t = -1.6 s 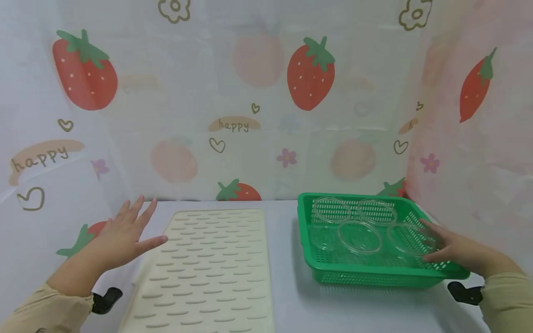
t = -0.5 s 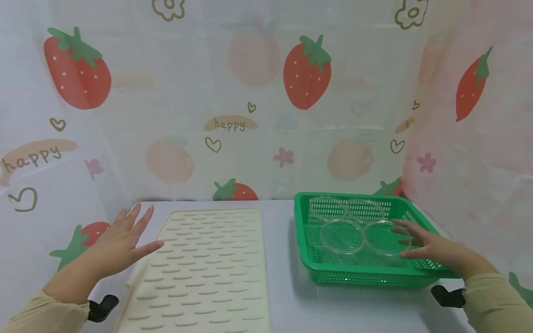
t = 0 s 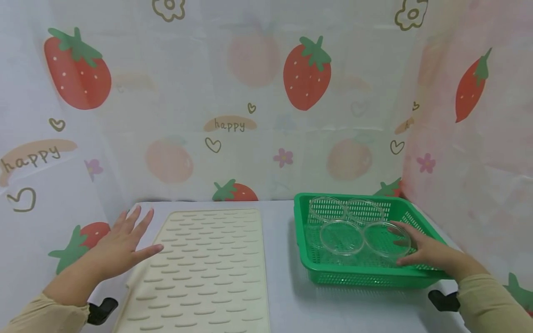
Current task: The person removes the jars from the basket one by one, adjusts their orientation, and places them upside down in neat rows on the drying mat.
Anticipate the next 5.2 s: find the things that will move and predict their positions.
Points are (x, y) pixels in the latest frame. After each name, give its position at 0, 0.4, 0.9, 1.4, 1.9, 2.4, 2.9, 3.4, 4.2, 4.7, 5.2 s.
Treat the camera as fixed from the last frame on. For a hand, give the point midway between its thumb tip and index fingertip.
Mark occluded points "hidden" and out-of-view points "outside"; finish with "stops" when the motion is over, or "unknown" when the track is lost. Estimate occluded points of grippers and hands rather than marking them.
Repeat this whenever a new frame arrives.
clear plastic jar: (382, 251) (377, 249) (375, 249) (374, 250) (375, 249) (391, 237) (399, 225) (393, 202) (344, 182) (314, 187) (297, 193)
right hand: (381, 235) (374, 235) (372, 233) (370, 233) (371, 232) (385, 221) (393, 209) (388, 189) (342, 169) (314, 176) (298, 181)

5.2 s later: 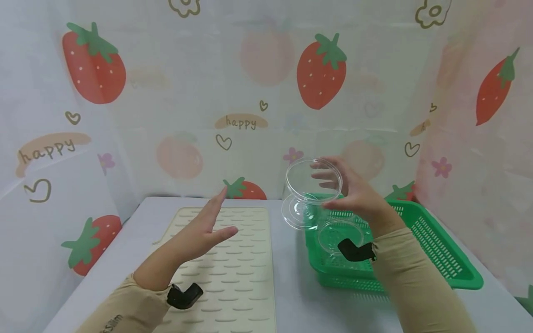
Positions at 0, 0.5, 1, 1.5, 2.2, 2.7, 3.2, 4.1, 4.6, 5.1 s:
clear plastic jar: (309, 193) (288, 201) (274, 204) (267, 207) (264, 206) (255, 204) (253, 218) (249, 229) (248, 233) (247, 237)
left hand: (231, 204) (240, 206) (243, 208) (247, 210) (243, 207) (233, 200) (232, 202) (246, 206) (252, 212) (253, 216)
right hand: (311, 182) (294, 188) (288, 189) (282, 192) (283, 191) (286, 190) (291, 184) (259, 211) (251, 219) (252, 221)

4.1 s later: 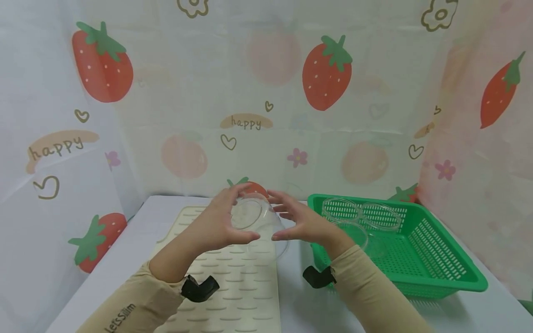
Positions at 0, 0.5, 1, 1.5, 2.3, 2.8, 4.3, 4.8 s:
clear plastic jar: (259, 227) (258, 231) (257, 235) (257, 233) (243, 214) (219, 219) (201, 214) (202, 216)
left hand: (253, 205) (258, 211) (259, 215) (254, 215) (210, 207) (197, 207) (191, 208) (192, 209)
right hand: (265, 210) (256, 219) (257, 220) (259, 219) (244, 201) (222, 204) (204, 202) (208, 200)

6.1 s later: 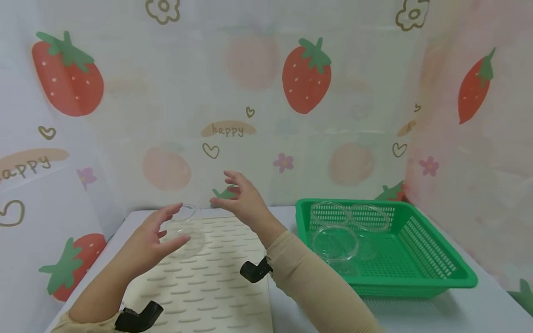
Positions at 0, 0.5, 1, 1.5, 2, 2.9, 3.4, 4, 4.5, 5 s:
left hand: (190, 217) (203, 212) (223, 212) (250, 218) (261, 224) (265, 232) (266, 234) (265, 237) stops
right hand: (218, 184) (252, 185) (301, 190) (337, 207) (346, 220) (337, 238) (334, 238) (330, 242) (328, 238) (326, 238)

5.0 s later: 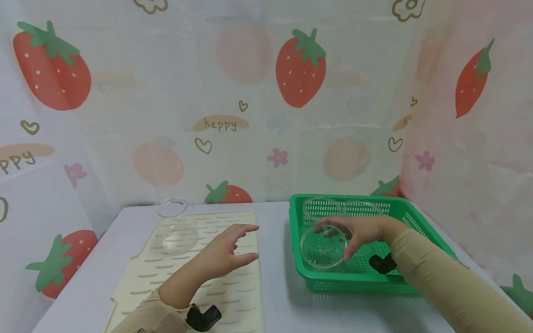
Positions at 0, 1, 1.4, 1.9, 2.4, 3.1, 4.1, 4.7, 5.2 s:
clear plastic jar: (325, 254) (325, 254) (328, 248) (333, 239) (339, 230) (335, 211) (297, 202) (280, 206) (272, 210)
left hand: (256, 236) (257, 239) (257, 239) (257, 238) (253, 236) (247, 231) (243, 225) (231, 217) (236, 216)
right hand: (320, 235) (318, 234) (321, 228) (328, 219) (336, 209) (333, 192) (305, 185) (295, 191) (290, 196)

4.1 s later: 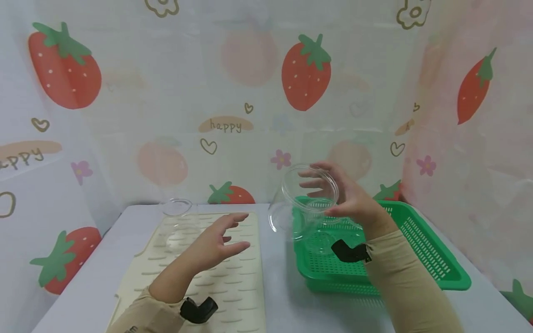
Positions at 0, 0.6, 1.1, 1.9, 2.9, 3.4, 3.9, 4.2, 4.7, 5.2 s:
clear plastic jar: (302, 203) (287, 206) (278, 210) (269, 212) (257, 221) (252, 229) (247, 237) (244, 244) (246, 245) (243, 241)
left hand: (248, 225) (236, 217) (241, 215) (238, 213) (227, 209) (231, 211) (235, 218) (238, 222) (239, 223) (227, 219)
right hand: (309, 187) (300, 191) (296, 197) (290, 201) (285, 189) (263, 205) (248, 222) (244, 231) (244, 233) (245, 227)

